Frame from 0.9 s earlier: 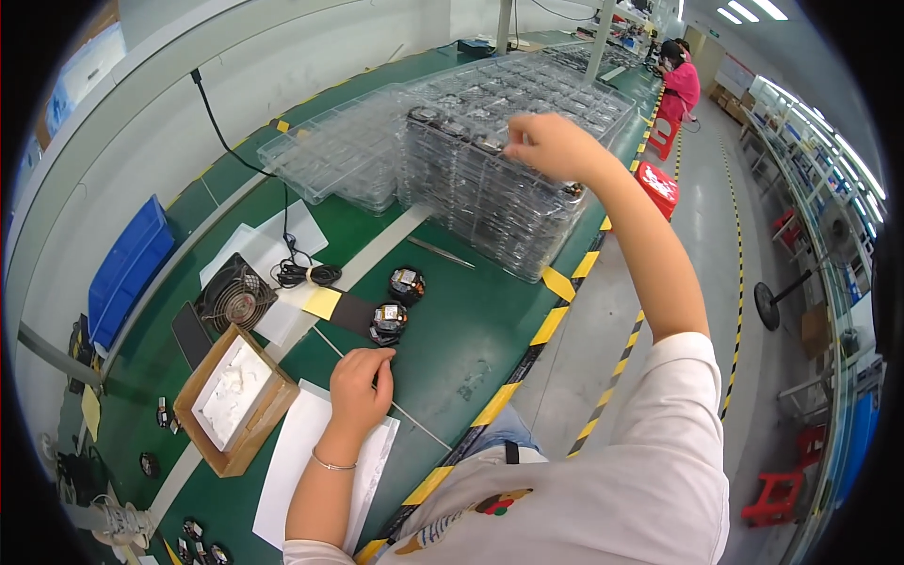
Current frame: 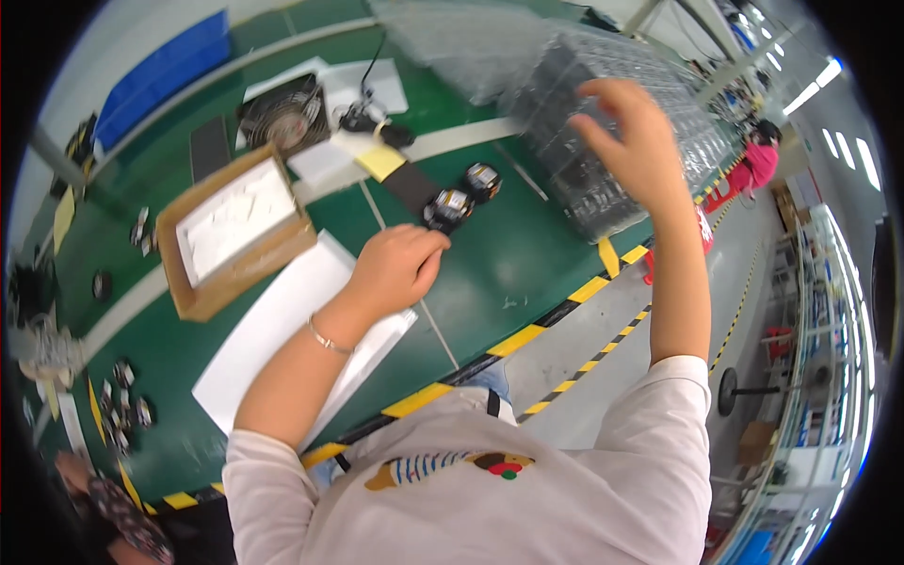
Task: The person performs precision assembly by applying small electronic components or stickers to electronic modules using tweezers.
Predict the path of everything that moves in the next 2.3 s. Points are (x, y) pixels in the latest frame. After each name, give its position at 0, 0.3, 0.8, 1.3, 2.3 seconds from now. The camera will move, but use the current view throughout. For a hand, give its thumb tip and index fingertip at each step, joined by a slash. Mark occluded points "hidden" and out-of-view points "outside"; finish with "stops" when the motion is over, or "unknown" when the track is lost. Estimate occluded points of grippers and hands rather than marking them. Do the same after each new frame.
round black electronic module: (482, 181) (484, 179) (467, 194) (454, 210) (438, 217)
left hand: (435, 254)/(439, 250) (440, 261)/(442, 258) (426, 239)/(432, 235) (407, 213)/(413, 215) (399, 202)/(404, 205)
right hand: (581, 126)/(587, 97) (496, 207)/(460, 162) (491, 207)/(450, 182) (480, 220)/(439, 200) (469, 209)/(412, 201)

